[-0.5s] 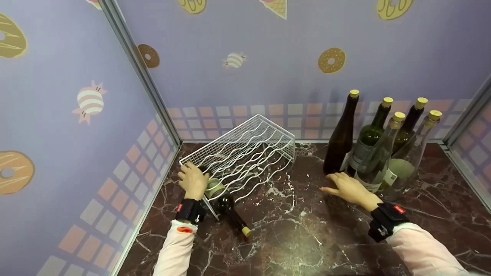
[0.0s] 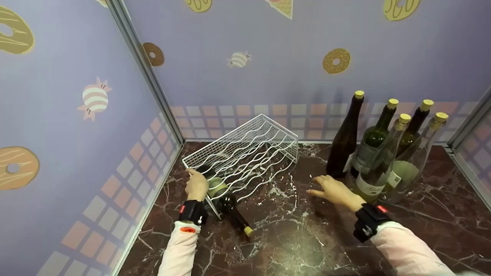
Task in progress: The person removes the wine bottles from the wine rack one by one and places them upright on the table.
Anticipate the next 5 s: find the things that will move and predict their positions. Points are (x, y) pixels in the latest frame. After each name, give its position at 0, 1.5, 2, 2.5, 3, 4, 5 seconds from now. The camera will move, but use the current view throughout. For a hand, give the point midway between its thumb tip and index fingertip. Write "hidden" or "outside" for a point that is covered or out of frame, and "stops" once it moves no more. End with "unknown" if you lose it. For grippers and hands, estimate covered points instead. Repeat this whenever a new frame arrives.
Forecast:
dark green wine bottle with yellow-green label: (223, 199) (223, 198) (224, 199) (231, 196) (248, 193) (298, 183) (315, 180)
right hand: (308, 183) (235, 213) (230, 216) (242, 213) (264, 209) (323, 197) (346, 184)

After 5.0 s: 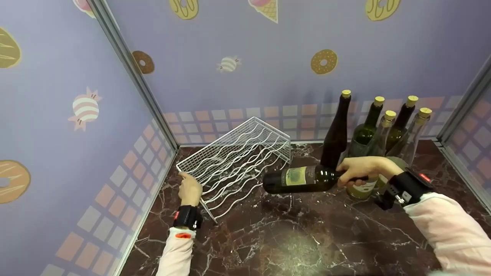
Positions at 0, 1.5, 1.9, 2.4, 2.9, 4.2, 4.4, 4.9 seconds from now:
dark green wine bottle with yellow-green label: (308, 179) (308, 182) (307, 182) (305, 185) (302, 180) (309, 183) (313, 181) (323, 179)
left hand: (184, 174) (300, 182) (297, 184) (298, 186) (294, 183) (307, 182) (311, 183) (314, 180)
right hand: (338, 182) (332, 183) (330, 183) (323, 182) (316, 134) (312, 145) (313, 145) (319, 141)

